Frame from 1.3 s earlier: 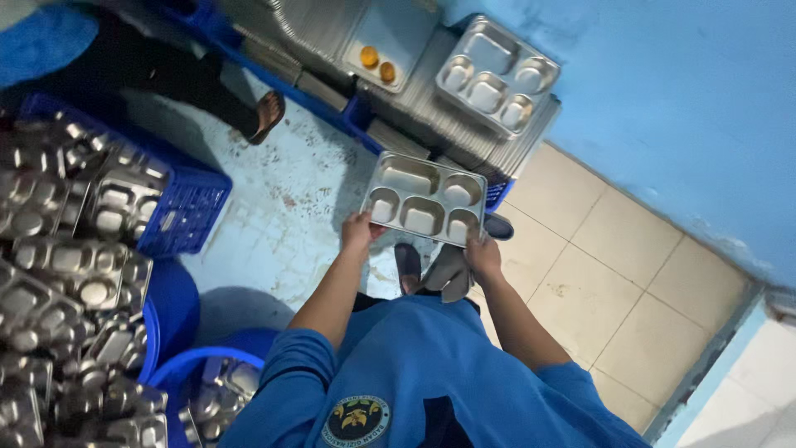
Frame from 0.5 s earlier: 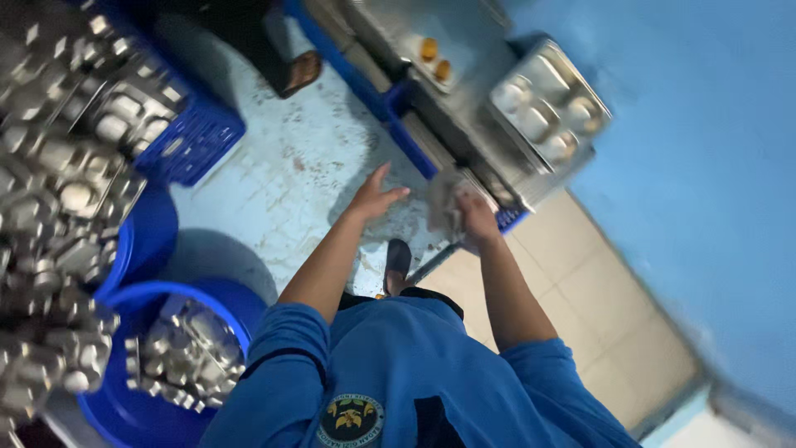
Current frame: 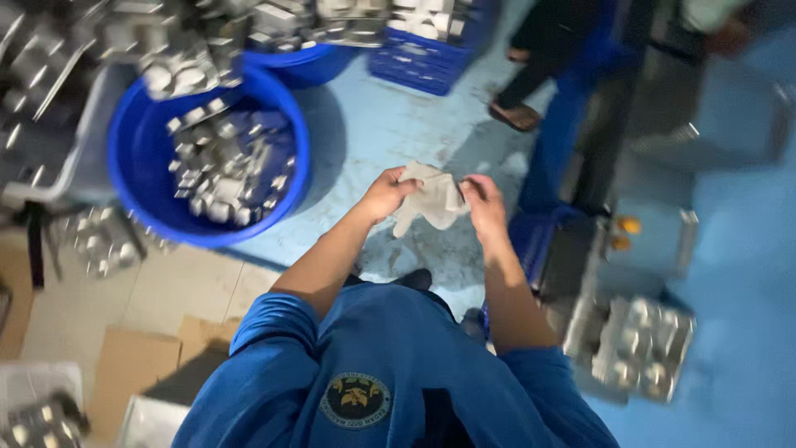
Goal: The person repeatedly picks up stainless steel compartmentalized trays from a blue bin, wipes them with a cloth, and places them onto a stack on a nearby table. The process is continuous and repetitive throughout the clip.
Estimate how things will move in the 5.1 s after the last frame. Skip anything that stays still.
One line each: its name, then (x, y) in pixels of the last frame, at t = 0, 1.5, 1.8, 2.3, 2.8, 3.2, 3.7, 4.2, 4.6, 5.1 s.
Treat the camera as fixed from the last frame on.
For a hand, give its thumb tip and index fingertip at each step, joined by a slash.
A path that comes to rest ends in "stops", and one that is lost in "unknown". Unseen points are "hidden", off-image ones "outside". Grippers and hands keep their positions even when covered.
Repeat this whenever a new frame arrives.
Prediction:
grey wiping cloth: (429, 197) (308, 223) (296, 221) (200, 193) (214, 236) (258, 157) (291, 119) outside outside (254, 170)
steel compartment tray: hidden (286, 190) (264, 198) (166, 152) (160, 143) (175, 152) (162, 132) (275, 60) (266, 68) (5, 28)
left hand: (420, 184)/(428, 178) (270, 214)/(266, 214) (281, 210)/(279, 200) (187, 222)/(176, 169) (150, 213)/(170, 165) (139, 224)/(157, 160) (126, 230)/(129, 155) (279, 190)/(264, 85) (264, 194)/(247, 95) (64, 140)/(23, 76)
right hand: (465, 185)/(466, 178) (318, 220)/(311, 216) (303, 210)/(299, 217) (204, 221)/(196, 181) (236, 260)/(197, 235) (287, 200)/(246, 192) (288, 133)/(298, 71) outside outside (265, 97)/(246, 104)

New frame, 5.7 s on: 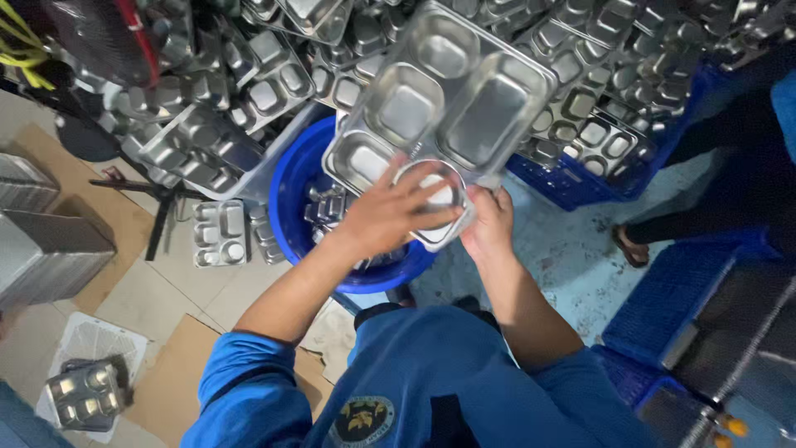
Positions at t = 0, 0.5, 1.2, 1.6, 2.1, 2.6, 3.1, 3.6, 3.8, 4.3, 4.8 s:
grey wiping cloth: (489, 185) (467, 214) (376, 227) (394, 161) (423, 142) (432, 166) (430, 147) (394, 220) (382, 247) (465, 171) (468, 261)
steel compartment tray: (438, 122) (387, 112) (368, 134) (340, 149) (340, 175) (320, 180) (328, 159) (353, 162) (361, 182) (348, 199) (364, 167)
left hand: (415, 240)/(452, 202) (328, 183)/(326, 139) (345, 188)/(359, 153) (340, 210)/(352, 166) (310, 215)/(331, 176) (312, 238)/(325, 190) (315, 249)/(319, 200) (331, 242)/(330, 196) (333, 242)/(341, 194) (317, 249)/(332, 199) (311, 216)/(308, 164)
right hand: (473, 187)/(472, 169) (455, 183)/(476, 166) (378, 211)/(366, 175) (372, 204)/(391, 164) (442, 123)/(452, 94) (410, 163)/(418, 124) (396, 194)/(422, 149) (373, 303)/(371, 244) (380, 270)/(376, 232) (427, 219)/(458, 167) (483, 259)/(488, 232)

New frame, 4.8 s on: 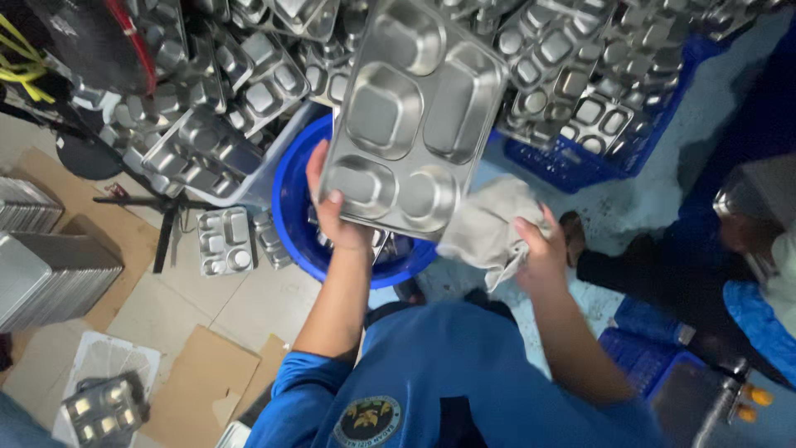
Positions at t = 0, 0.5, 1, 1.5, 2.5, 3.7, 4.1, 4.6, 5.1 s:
grey wiping cloth: (494, 229) (534, 243) (675, 353) outside (586, 249) (385, 222) (386, 201) (392, 196) (420, 195)
steel compartment tray: (413, 115) (537, 123) (705, 287) (779, 441) outside hidden hidden hidden hidden
left hand: (337, 192)/(325, 141) (506, 262)/(502, 228) (573, 234)/(576, 212) (693, 360)/(702, 358) (576, 241)/(578, 231) (368, 235)/(369, 242) (383, 227)/(384, 227) (382, 207)/(371, 209) (364, 178)/(360, 182)
right hand: (511, 225)/(512, 197) (514, 239)/(526, 223) (656, 346)/(677, 354) outside (577, 290)/(602, 258) (403, 202)/(400, 199) (393, 186)/(378, 187) (403, 184)/(404, 181) (430, 195)/(421, 193)

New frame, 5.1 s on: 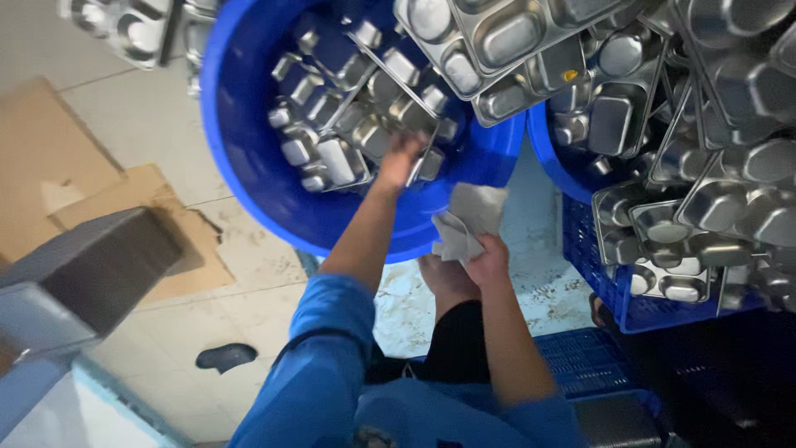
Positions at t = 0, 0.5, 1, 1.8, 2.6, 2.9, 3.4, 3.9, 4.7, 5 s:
grey wiping cloth: (469, 220) (458, 248) (455, 180) outside outside (661, 357) (503, 414) outside outside outside
steel compartment tray: (389, 122) (408, 100) (336, 247) outside outside outside outside hidden outside outside
left hand: (418, 136)/(408, 128) (360, 107)/(371, 108) (261, 253)/(278, 246) outside outside outside outside outside (274, 428)/(315, 377) outside/(376, 406)
right hand: (481, 236)/(472, 218) (474, 265)/(470, 255) (473, 190)/(455, 171) outside outside outside (576, 444)/(530, 387) outside outside/(571, 438) outside

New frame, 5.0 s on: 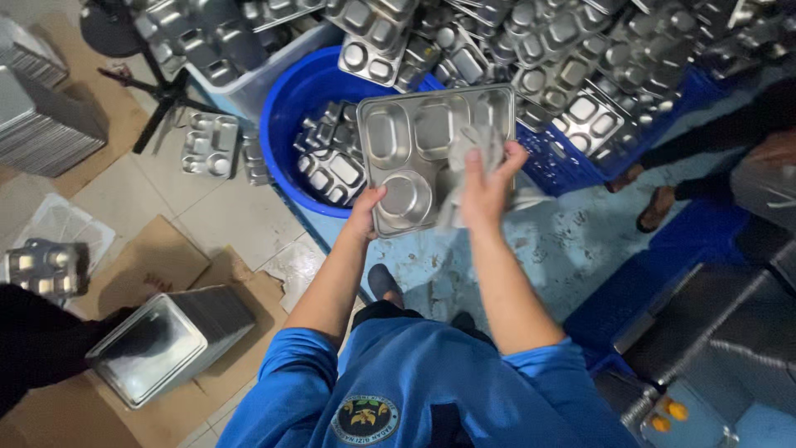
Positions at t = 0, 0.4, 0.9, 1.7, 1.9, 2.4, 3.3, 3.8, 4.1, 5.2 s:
grey wiping cloth: (476, 174) (487, 271) (654, 284) (602, 349) (593, 356) (578, 370) (621, 294) (561, 197) (500, 181) outside
steel compartment tray: (435, 158) (538, 246) (587, 311) (598, 349) (640, 379) (626, 368) (533, 294) (479, 232) (442, 121) outside
left hand: (381, 188)/(396, 183) (472, 262)/(480, 230) (510, 336)/(518, 301) (522, 360)/(531, 329) (551, 378)/(548, 334) (559, 367)/(549, 324) (460, 302)/(462, 275) (412, 245)/(420, 227) (385, 162)/(394, 148) outside
right hand: (472, 153)/(503, 145) (470, 310)/(479, 271) (595, 319)/(625, 297) (606, 344)/(614, 304) (575, 350)/(605, 299) (565, 381)/(565, 344) (619, 288)/(639, 262) (563, 184)/(583, 167) (515, 150)/(521, 139) outside

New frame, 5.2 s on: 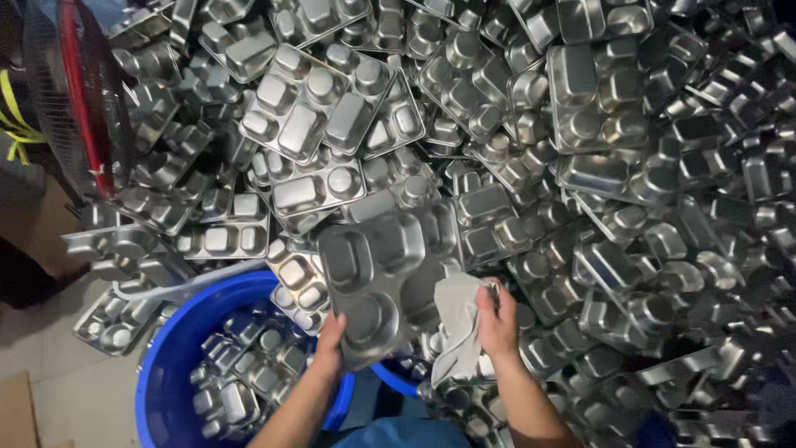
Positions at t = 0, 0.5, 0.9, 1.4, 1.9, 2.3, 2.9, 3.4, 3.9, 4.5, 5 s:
grey wiping cloth: (458, 324) (442, 334) (337, 369) outside outside outside outside outside outside (204, 389) (232, 415)
steel compartment tray: (392, 281) (374, 272) (263, 369) (243, 442) outside outside outside hidden hidden hidden hidden
left hand: (339, 313)/(349, 297) (327, 307)/(338, 287) (220, 403)/(248, 371) outside/(226, 426) outside outside outside outside outside/(150, 447) (210, 404)/(217, 383) (215, 393)/(218, 367)
right hand: (479, 290)/(472, 290) (467, 303)/(466, 294) (330, 375)/(363, 347) outside outside outside outside outside (181, 403)/(193, 402) (207, 402)/(226, 374) (245, 430)/(249, 414)

